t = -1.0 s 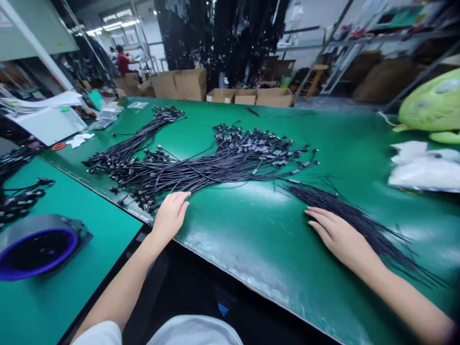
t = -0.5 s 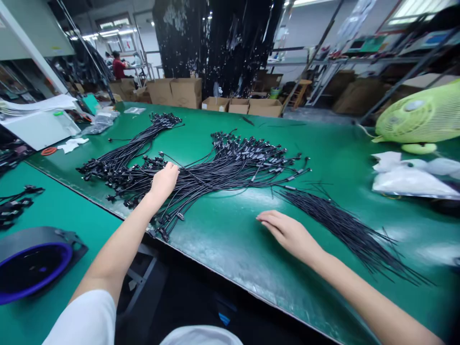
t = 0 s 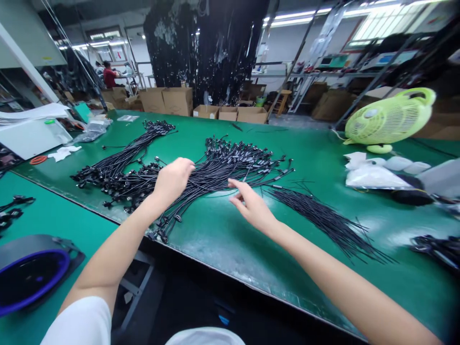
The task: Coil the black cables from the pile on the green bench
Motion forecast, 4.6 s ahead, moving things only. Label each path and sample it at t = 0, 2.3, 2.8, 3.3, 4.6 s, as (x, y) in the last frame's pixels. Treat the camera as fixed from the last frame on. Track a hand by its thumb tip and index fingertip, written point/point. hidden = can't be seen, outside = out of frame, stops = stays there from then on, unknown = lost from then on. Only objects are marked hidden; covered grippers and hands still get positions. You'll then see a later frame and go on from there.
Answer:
black cable with connectors: hidden (300, 279) (283, 285) (305, 325) (295, 288)
right hand: (230, 198)/(224, 183) (314, 294)/(301, 285) (326, 300)/(300, 297) (340, 282)/(300, 279) (315, 273)/(301, 269)

